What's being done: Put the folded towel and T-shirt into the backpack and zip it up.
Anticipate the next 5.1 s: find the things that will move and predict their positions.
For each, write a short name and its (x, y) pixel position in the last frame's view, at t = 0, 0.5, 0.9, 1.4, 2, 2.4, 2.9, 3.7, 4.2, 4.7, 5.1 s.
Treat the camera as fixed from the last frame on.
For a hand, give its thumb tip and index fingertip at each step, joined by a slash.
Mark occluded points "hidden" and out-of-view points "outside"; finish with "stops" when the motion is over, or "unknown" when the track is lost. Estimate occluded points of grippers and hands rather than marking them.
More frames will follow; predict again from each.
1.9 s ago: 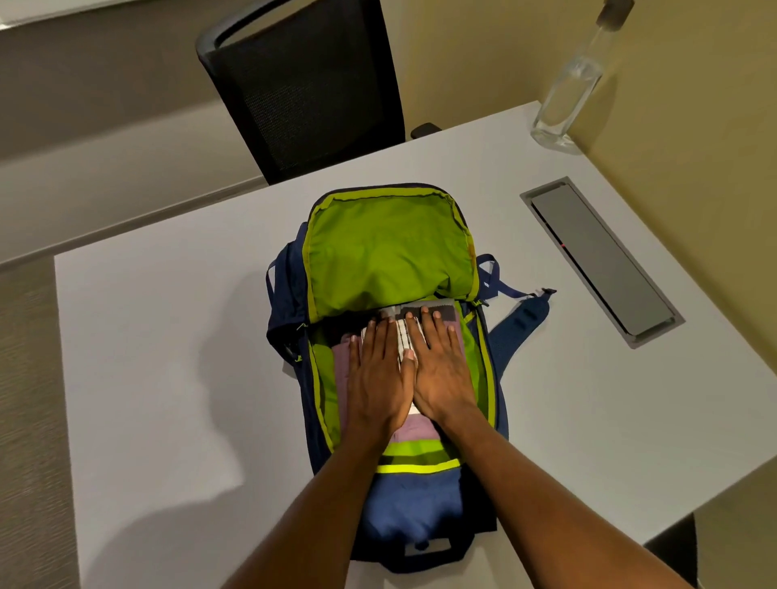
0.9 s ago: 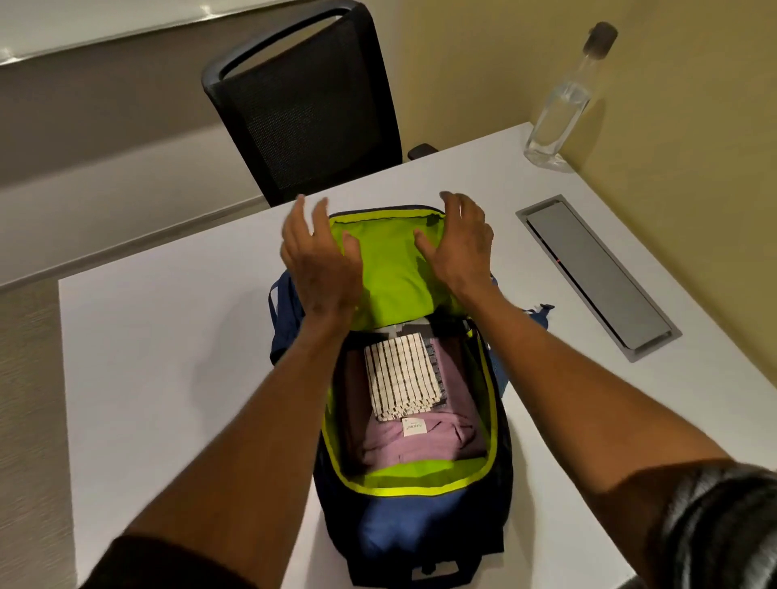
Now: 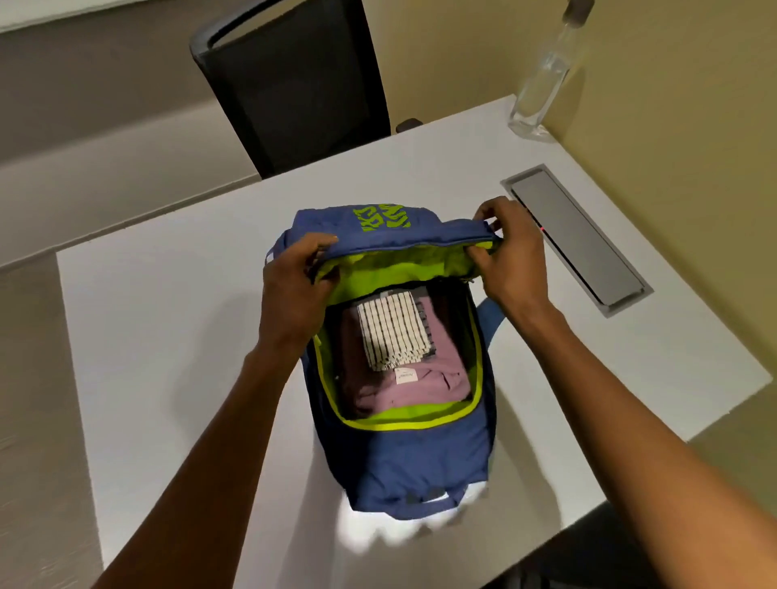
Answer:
left hand: (328, 280)/(336, 248) (338, 418)/(352, 371) (308, 393)/(314, 360) (299, 323)/(298, 323) (314, 357)/(316, 362) (300, 313)/(292, 336) (316, 302)/(295, 305) (312, 309)/(298, 320) (375, 456)/(384, 443) (371, 440)/(374, 437) (347, 438)/(348, 436)
right hand: (474, 246)/(476, 225) (474, 400)/(473, 356) (436, 412)/(434, 379) (315, 392)/(326, 367) (315, 341)/(320, 354) (317, 337)/(327, 335) (324, 346)/(338, 348) (395, 454)/(405, 462) (395, 450)/(402, 466) (408, 453)/(415, 470) (461, 437)/(464, 456)

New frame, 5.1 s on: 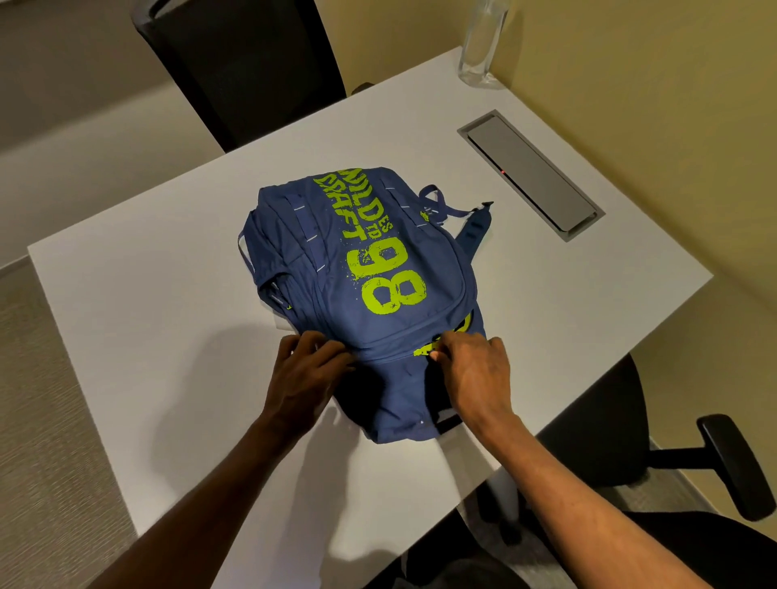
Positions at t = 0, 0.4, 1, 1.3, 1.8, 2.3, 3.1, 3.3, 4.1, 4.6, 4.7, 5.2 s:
blue backpack with green lettering: (370, 295) (355, 303) (353, 302) (352, 303) (353, 308) (358, 309) (368, 318) (370, 315) (480, 276) (531, 238) (533, 229) (526, 215)
left hand: (343, 361)/(344, 360) (337, 369)/(333, 337) (438, 335)/(438, 332) (440, 335)/(439, 325) (436, 333)/(434, 326) (402, 307)/(393, 283) (306, 252)/(259, 249) (306, 255)/(264, 250) (459, 245)/(400, 249) (533, 210)/(461, 223) (536, 198)/(463, 211) (515, 203)/(461, 202)
right hand: (444, 347)/(449, 360) (469, 330)/(471, 341) (473, 337)/(469, 336) (477, 292)/(471, 298) (452, 240)/(449, 245) (480, 246)/(490, 246) (447, 243)/(447, 254) (429, 218)/(421, 230) (537, 217)/(525, 201) (592, 181)/(583, 166) (596, 176)/(589, 157) (595, 167)/(611, 146)

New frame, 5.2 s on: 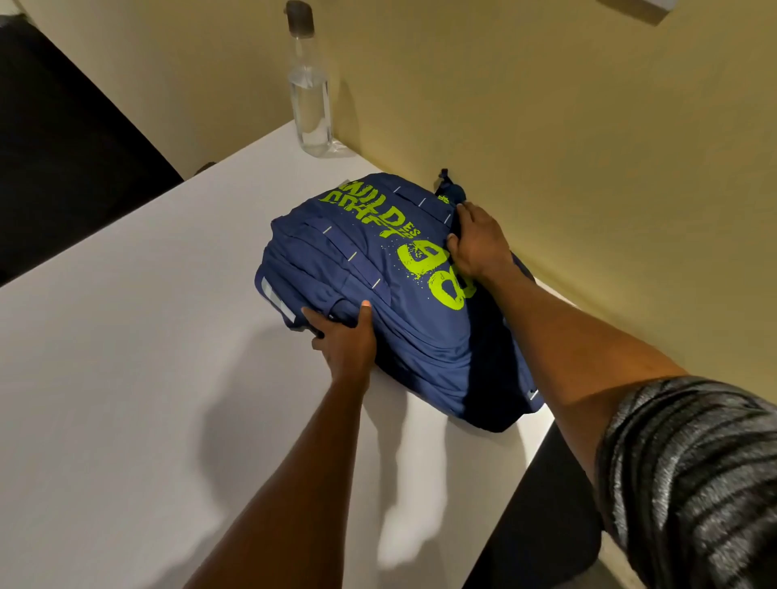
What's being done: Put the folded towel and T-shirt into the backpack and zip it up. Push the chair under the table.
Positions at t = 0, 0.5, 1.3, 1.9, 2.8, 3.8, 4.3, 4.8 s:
black office chair with armrests: (549, 528) (549, 528) (549, 528) (549, 528) outside outside outside outside
left hand: (367, 303)/(308, 308) (315, 400)/(272, 371) outside unknown
right hand: (453, 239)/(465, 211) (409, 324)/(419, 288) outside unknown

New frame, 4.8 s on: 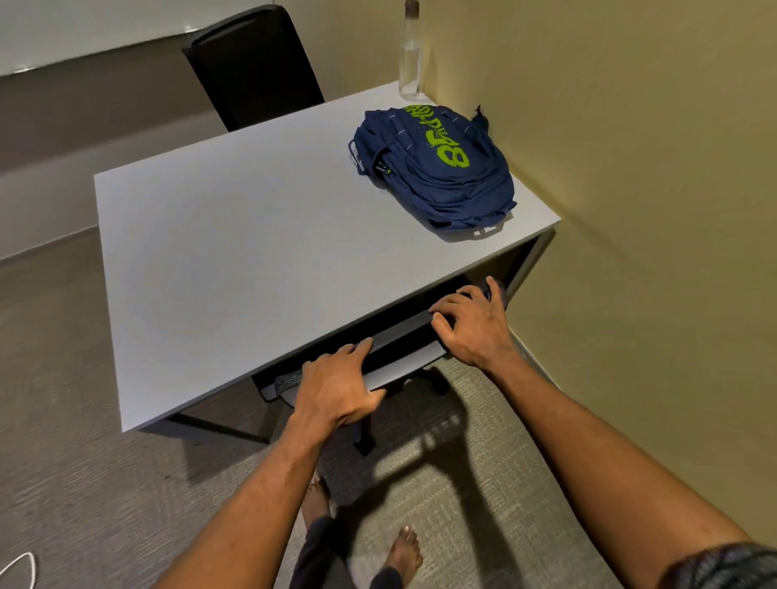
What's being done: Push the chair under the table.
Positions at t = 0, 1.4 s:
black office chair with armrests: (391, 355) (374, 337)
left hand: (385, 383)/(371, 332) (325, 344)/(313, 317)
right hand: (435, 311)/(433, 315) (382, 321)/(399, 296)

